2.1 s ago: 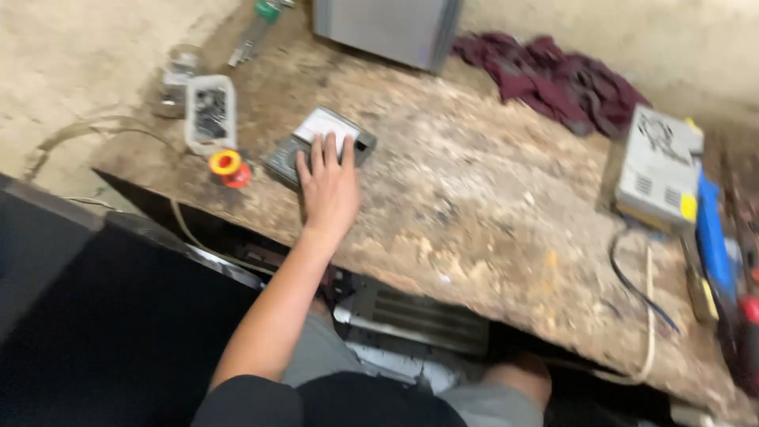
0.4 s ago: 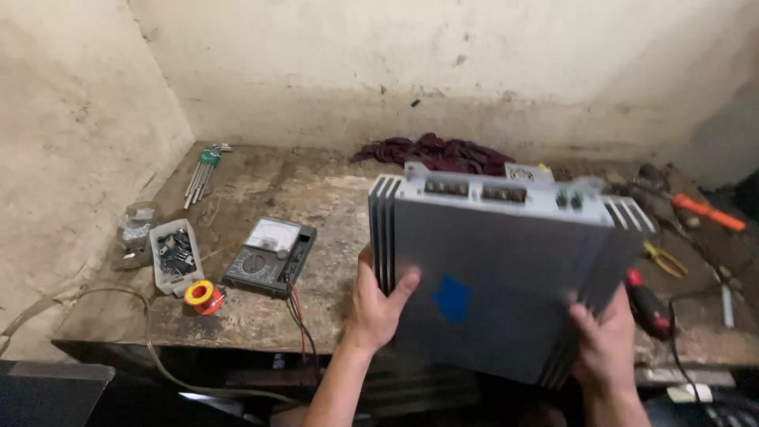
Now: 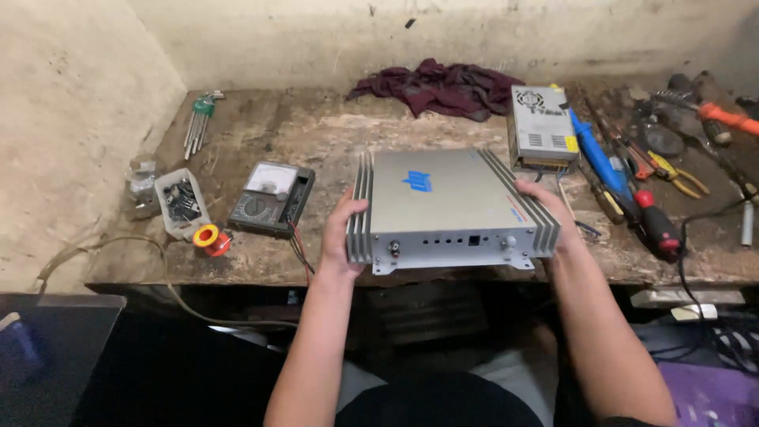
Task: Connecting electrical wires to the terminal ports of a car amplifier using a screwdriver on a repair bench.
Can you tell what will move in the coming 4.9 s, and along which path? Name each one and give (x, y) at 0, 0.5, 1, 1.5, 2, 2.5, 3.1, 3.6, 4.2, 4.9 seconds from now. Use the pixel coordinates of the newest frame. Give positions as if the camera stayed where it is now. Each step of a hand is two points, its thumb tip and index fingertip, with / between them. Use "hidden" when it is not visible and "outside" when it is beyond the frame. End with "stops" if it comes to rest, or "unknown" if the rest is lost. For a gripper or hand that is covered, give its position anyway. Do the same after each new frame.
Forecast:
silver car amplifier with blue logo: (448, 204) (431, 168) (422, 161) (423, 160) (422, 162) (423, 161) (425, 164) (426, 165) (419, 196) (418, 209)
left hand: (368, 208)/(365, 182) (347, 166)/(346, 160) (342, 162)/(341, 157) (344, 160)/(337, 155) (343, 160)/(336, 155) (344, 163)/(338, 159) (345, 163)/(340, 159) (344, 164)/(346, 159) (353, 218)/(338, 193) (356, 221)/(343, 206)
right hand: (515, 189)/(508, 197) (548, 162)/(521, 147) (459, 193)/(448, 175) (458, 188)/(448, 174) (455, 190)/(449, 175) (459, 191)/(450, 174) (463, 191)/(452, 174) (453, 202)/(451, 175) (473, 258)/(521, 212) (497, 254)/(505, 230)

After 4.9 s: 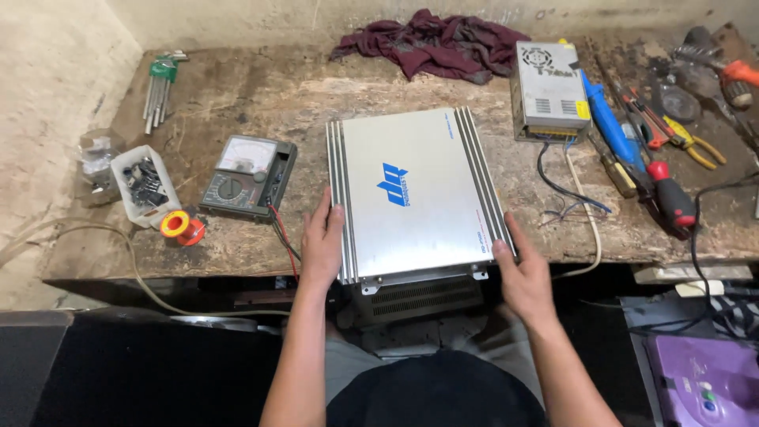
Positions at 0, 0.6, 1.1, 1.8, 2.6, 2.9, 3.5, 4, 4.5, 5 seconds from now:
silver car amplifier with blue logo: (413, 193) (414, 209) (415, 203) (414, 139) stops
black cable with thin wire ends: (563, 191) (563, 191) (563, 191) (563, 191) (512, 236) (506, 233) (501, 216) (508, 227) (501, 227) (513, 225)
left hand: (342, 208)/(328, 189) (417, 140)/(403, 119) (478, 264)/(468, 215) (355, 188)/(350, 150) (480, 248)/(478, 234) (473, 241)/(476, 236) (476, 243)/(481, 238) (471, 238)/(485, 232) (453, 237)/(436, 213) (507, 251)/(515, 243)
right hand: (500, 241)/(508, 214) (409, 356)/(412, 300) (432, 132)/(430, 110) (591, 206)/(575, 182) (503, 251)/(500, 247) (502, 252)/(504, 244) (489, 236)/(486, 230) (511, 227)/(512, 221) (519, 226)/(519, 215) (514, 245)/(509, 237)

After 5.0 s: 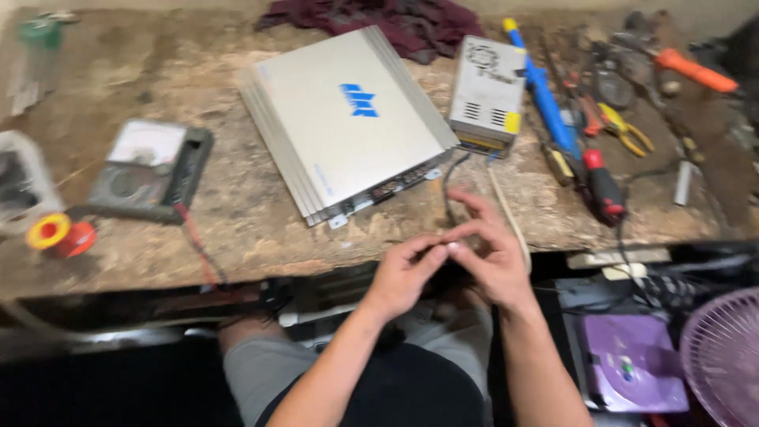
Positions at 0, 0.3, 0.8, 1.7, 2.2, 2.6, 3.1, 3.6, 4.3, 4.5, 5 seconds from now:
screwdriver with yellow and black handle: (555, 158) (555, 158) (555, 158) (555, 158) (549, 154) (485, 172) (416, 176) (384, 173) (378, 167) (377, 176) (377, 168)
black cable with thin wire ends: (451, 218) (450, 198) (451, 197) (443, 233) (442, 233) (444, 232) (440, 231) stops
left hand: (444, 247)/(452, 238) (446, 257)/(442, 256) (440, 250)/(436, 250) (388, 212)/(391, 217) (384, 204)/(392, 220) (380, 202)/(388, 211) (382, 206)/(390, 216) (380, 202)/(385, 218) (377, 197)/(388, 216) (378, 197)/(386, 218) (379, 198)/(384, 223)
right hand: (448, 244)/(443, 235) (447, 250)/(451, 246) (439, 231)/(448, 239) (545, 171)/(568, 160) (562, 160)/(572, 152) (485, 178)/(493, 161) (423, 180)/(416, 169) (384, 171)/(386, 156) (378, 163)/(366, 147) (363, 162)/(377, 147) (364, 159)/(386, 143)

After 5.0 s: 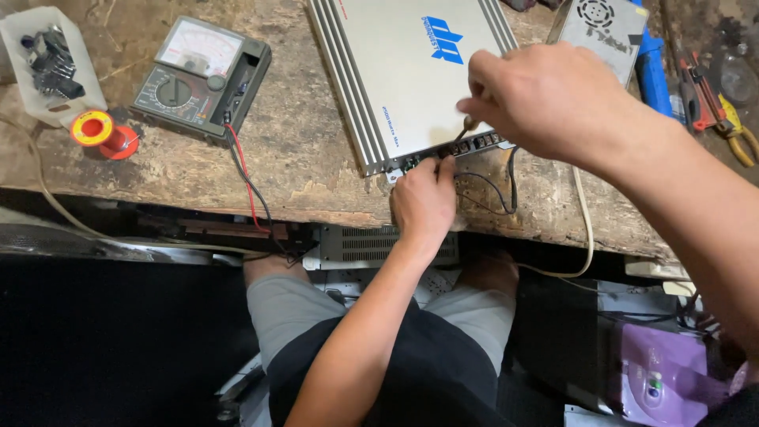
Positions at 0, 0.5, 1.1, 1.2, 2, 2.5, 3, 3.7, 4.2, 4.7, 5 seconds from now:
screwdriver with yellow and black handle: (470, 122) (497, 128) (504, 134) (492, 149) (512, 156) (521, 154) (512, 145) (469, 130) (469, 126) (471, 128) (464, 124)
black cable with thin wire ends: (512, 204) (513, 199) (517, 208) (508, 207) (505, 214) (497, 206) (493, 205) (495, 201) stops
left hand: (449, 158)/(448, 187) (442, 161)/(444, 188) (449, 185)/(458, 187) (447, 183)/(453, 188) (448, 188)/(452, 182) (452, 162)/(455, 171) (442, 167)/(453, 178) (445, 164)/(453, 179) (444, 164)/(452, 175) stops
right hand: (459, 107)/(488, 93) (489, 141)/(491, 121) (501, 159)/(509, 139) (486, 173)/(491, 150) (502, 174)/(509, 148) (519, 167)/(521, 150) (514, 153)/(514, 144) (490, 121)/(493, 118) (471, 130)/(490, 116) (471, 127)/(500, 116) (472, 127)/(488, 111)

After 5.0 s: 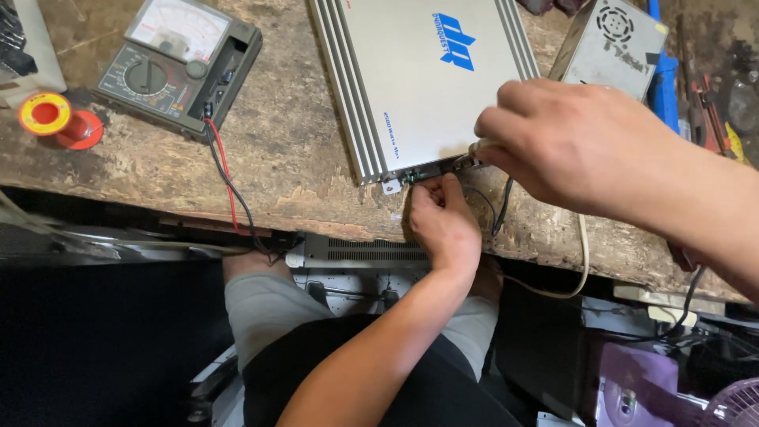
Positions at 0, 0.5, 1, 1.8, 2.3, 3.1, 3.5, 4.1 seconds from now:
screwdriver with yellow and black handle: (478, 149) (495, 134) (485, 133) (549, 201) (560, 226) (591, 174) (556, 173) (539, 156)
black cable with thin wire ends: (498, 223) (497, 217) (486, 212) (509, 234) (533, 233) (521, 238) stops
left hand: (446, 176)/(452, 190) (446, 178)/(453, 189) (442, 180)/(449, 183) (477, 246)/(486, 225) (527, 254)/(532, 255) (479, 202)/(478, 205) stops
right hand: (487, 154)/(505, 138) (479, 131)/(523, 135) (474, 138)/(496, 128) (544, 224)/(544, 182) (522, 232)/(528, 235) (589, 183)/(604, 167) (556, 171)/(565, 164) (531, 152)/(549, 134)

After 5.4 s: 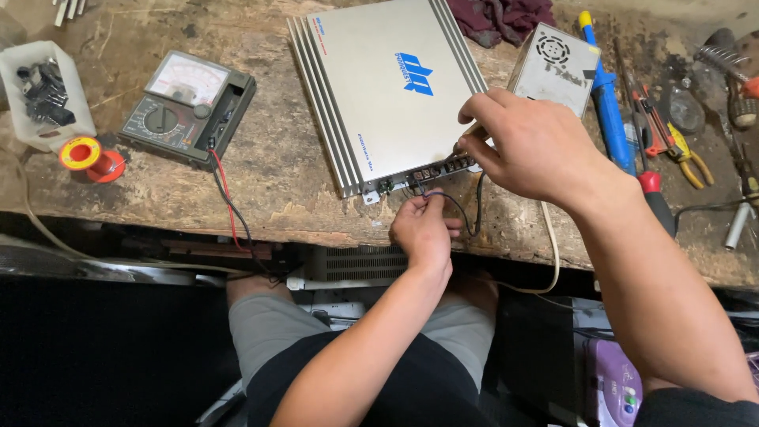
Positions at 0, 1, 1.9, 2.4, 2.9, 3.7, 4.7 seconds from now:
screwdriver with yellow and black handle: (467, 140) (457, 141) (457, 144) (476, 132) (488, 152) (439, 212) (425, 218)
black cable with thin wire ends: (477, 225) (487, 221) (487, 223) (485, 225) (485, 225) (475, 187) (472, 207)
left hand: (438, 192)/(438, 198) (436, 184)/(438, 191) (437, 193)/(437, 187) (476, 314)/(481, 278) unknown
right hand: (466, 141)/(476, 124) (458, 146)/(457, 125) (451, 141)/(473, 124) (453, 146)/(478, 138) (477, 137)/(515, 136) (428, 217)/(425, 203) (422, 211)/(421, 191)

